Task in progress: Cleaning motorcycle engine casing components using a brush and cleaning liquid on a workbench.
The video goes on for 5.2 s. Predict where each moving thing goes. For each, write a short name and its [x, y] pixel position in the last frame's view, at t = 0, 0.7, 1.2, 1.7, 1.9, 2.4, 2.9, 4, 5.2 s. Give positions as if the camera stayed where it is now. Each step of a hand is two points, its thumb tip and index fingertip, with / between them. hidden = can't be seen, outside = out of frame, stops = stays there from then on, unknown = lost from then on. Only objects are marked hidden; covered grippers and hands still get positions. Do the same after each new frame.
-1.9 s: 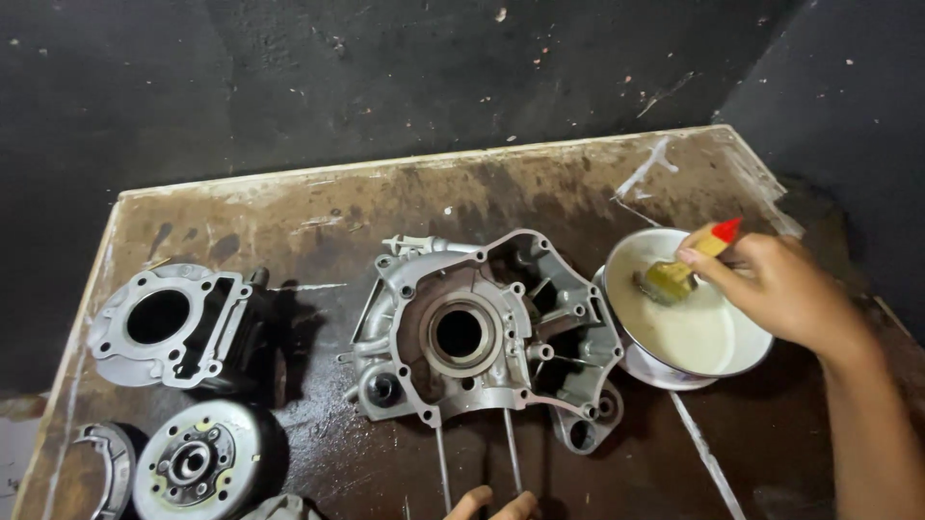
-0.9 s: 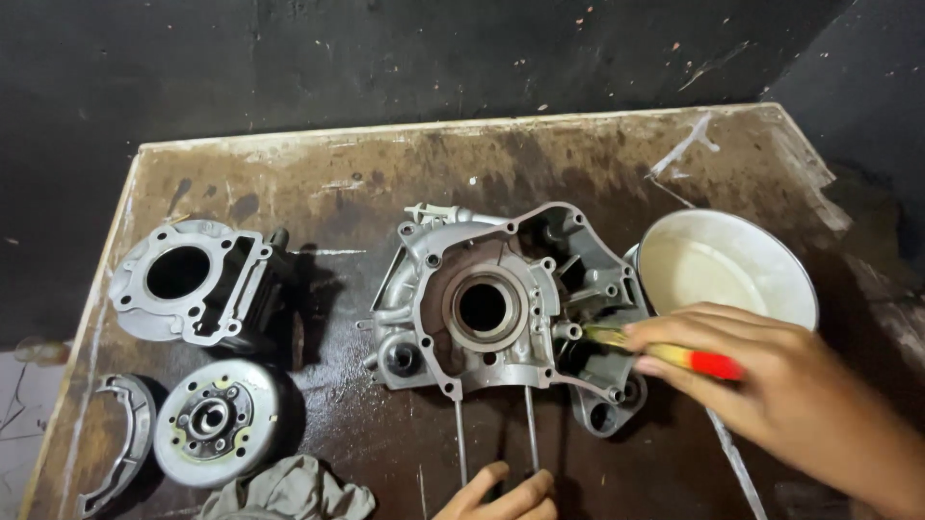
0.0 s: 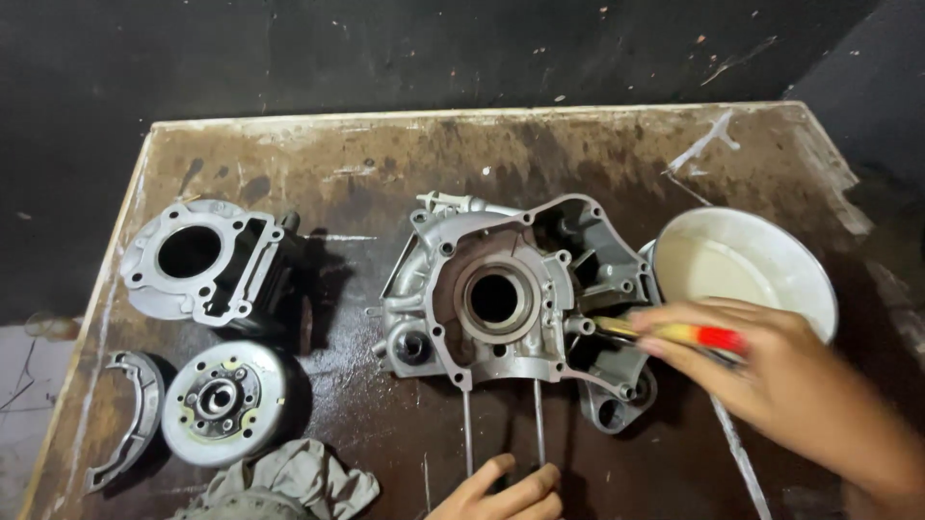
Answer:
paintbrush with red-tipped wooden handle: [662, 332] [643, 309] [658, 345] [684, 365] [677, 373] [689, 364] [705, 351] [695, 351] [668, 371]
right hand: [657, 358]/[644, 324] [628, 328]/[622, 301] [654, 371]/[642, 331] [681, 395]/[653, 340] [671, 403]/[652, 355] [704, 397]/[674, 351] [707, 383]/[691, 336] [696, 382]/[677, 338] [681, 414]/[653, 370]

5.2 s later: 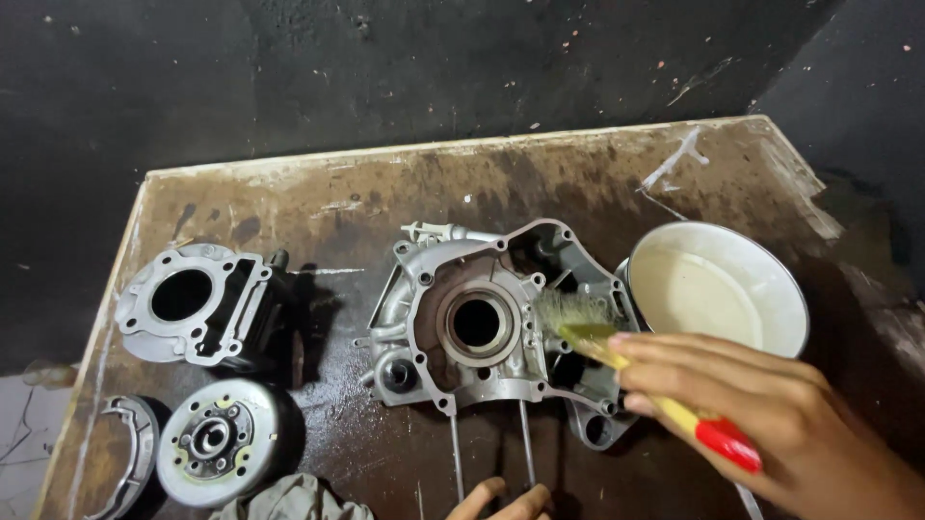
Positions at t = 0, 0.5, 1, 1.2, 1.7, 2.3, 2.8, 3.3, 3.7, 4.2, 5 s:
paintbrush with red-tipped wooden handle: [645, 380] [666, 376] [637, 363] [663, 365] [680, 341] [660, 310] [626, 376] [634, 341] [623, 335] [608, 344] [625, 349]
right hand: [658, 422]/[630, 380] [676, 409]/[645, 367] [649, 402]/[625, 358] [667, 395]/[644, 358] [641, 361]/[630, 329] [622, 331]/[619, 301] [641, 402]/[584, 344] [617, 363]/[614, 343] [608, 361]/[599, 339] [599, 360]/[594, 330] [608, 370]/[595, 334]

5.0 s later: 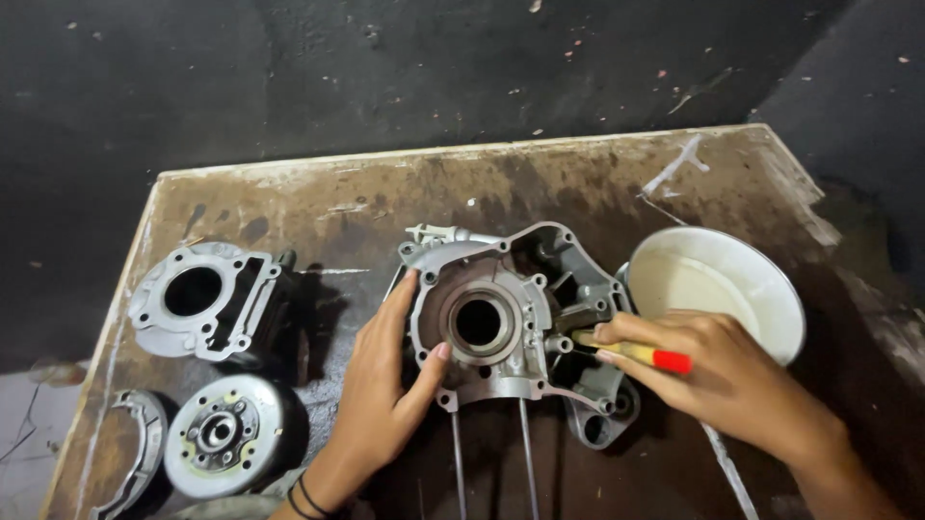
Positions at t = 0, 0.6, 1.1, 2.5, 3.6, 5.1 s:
paintbrush with red-tipped wooden handle: [626, 348] [778, 256] [727, 300] [510, 385] [504, 310] [502, 341]
left hand: [441, 352]/[408, 277] [438, 352]/[406, 279] [434, 354]/[402, 280] [479, 425]/[406, 276] stops
right hand: [610, 369]/[597, 333] [736, 275]/[739, 267] [672, 305]/[674, 271] [498, 393]/[465, 363] [489, 327]/[481, 307] [490, 370]/[466, 346]

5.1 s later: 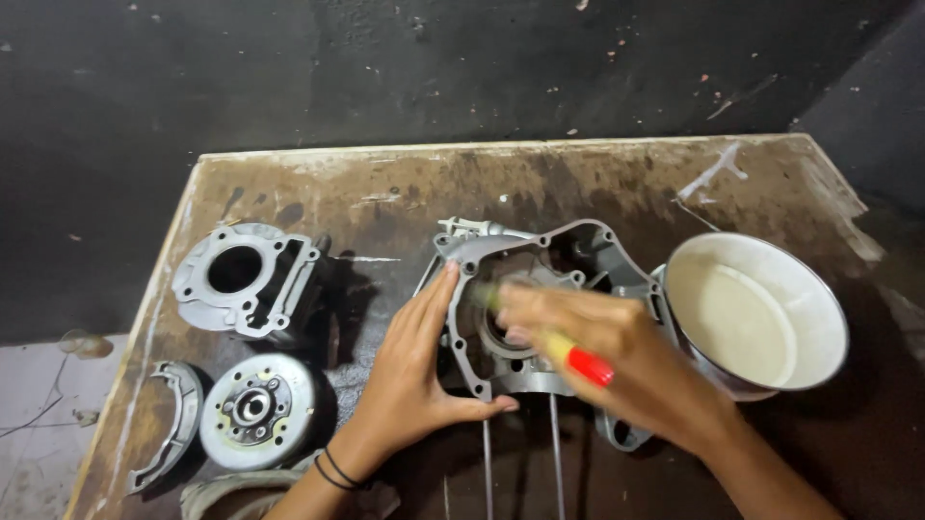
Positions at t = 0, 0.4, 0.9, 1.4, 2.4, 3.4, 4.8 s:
paintbrush with red-tipped wooden handle: [542, 332] [538, 384] [566, 395] [619, 325] [584, 383] [577, 396] [581, 357]
right hand: [529, 360]/[506, 335] [559, 393]/[518, 352] [561, 410]/[532, 379] [601, 372]/[577, 359] [566, 408]/[554, 394] [570, 430]/[541, 406] [546, 368]/[541, 363]

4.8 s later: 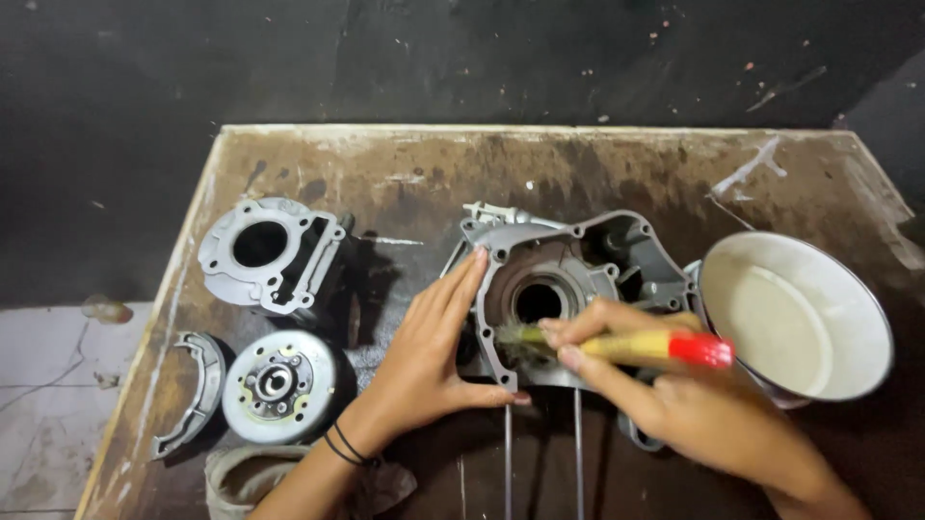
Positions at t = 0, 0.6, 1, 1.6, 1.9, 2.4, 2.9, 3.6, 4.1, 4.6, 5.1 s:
paintbrush with red-tipped wooden handle: [607, 347] [600, 342] [615, 315] [612, 328] [604, 308] [610, 321] [600, 337] [595, 344] [610, 327] [607, 322] [613, 314]
right hand: [569, 357]/[564, 351] [552, 351]/[551, 348] [573, 331]/[569, 331] [571, 371]/[559, 334] [560, 327]/[564, 296] [575, 332]/[557, 304] [568, 320]/[558, 293] [559, 336]/[542, 306] [569, 336]/[543, 316] [568, 334]/[544, 322] [575, 334]/[549, 315]

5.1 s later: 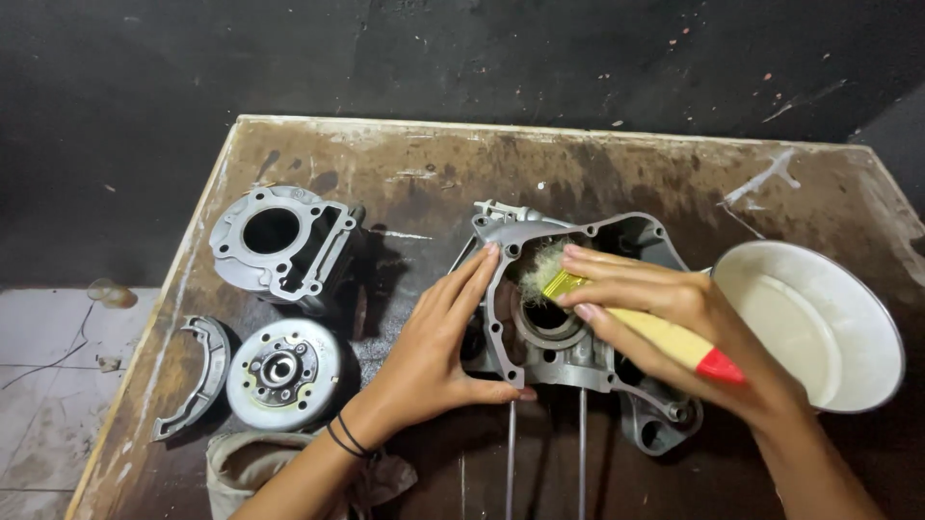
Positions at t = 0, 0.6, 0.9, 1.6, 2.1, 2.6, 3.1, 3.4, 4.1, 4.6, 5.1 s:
paintbrush with red-tipped wooden handle: [624, 316] [612, 376] [628, 381] [620, 333] [626, 323] [593, 368] [622, 350] [667, 328] [717, 301] [653, 379] [636, 357]
right hand: [585, 335]/[560, 314] [583, 355]/[556, 341] [586, 369]/[559, 355] [580, 328]/[555, 310] [571, 329]/[550, 309] [562, 341]/[548, 314] [590, 311]/[587, 282] [615, 298]/[608, 281] [650, 291]/[636, 291] [589, 353]/[570, 339] [576, 338]/[560, 329]

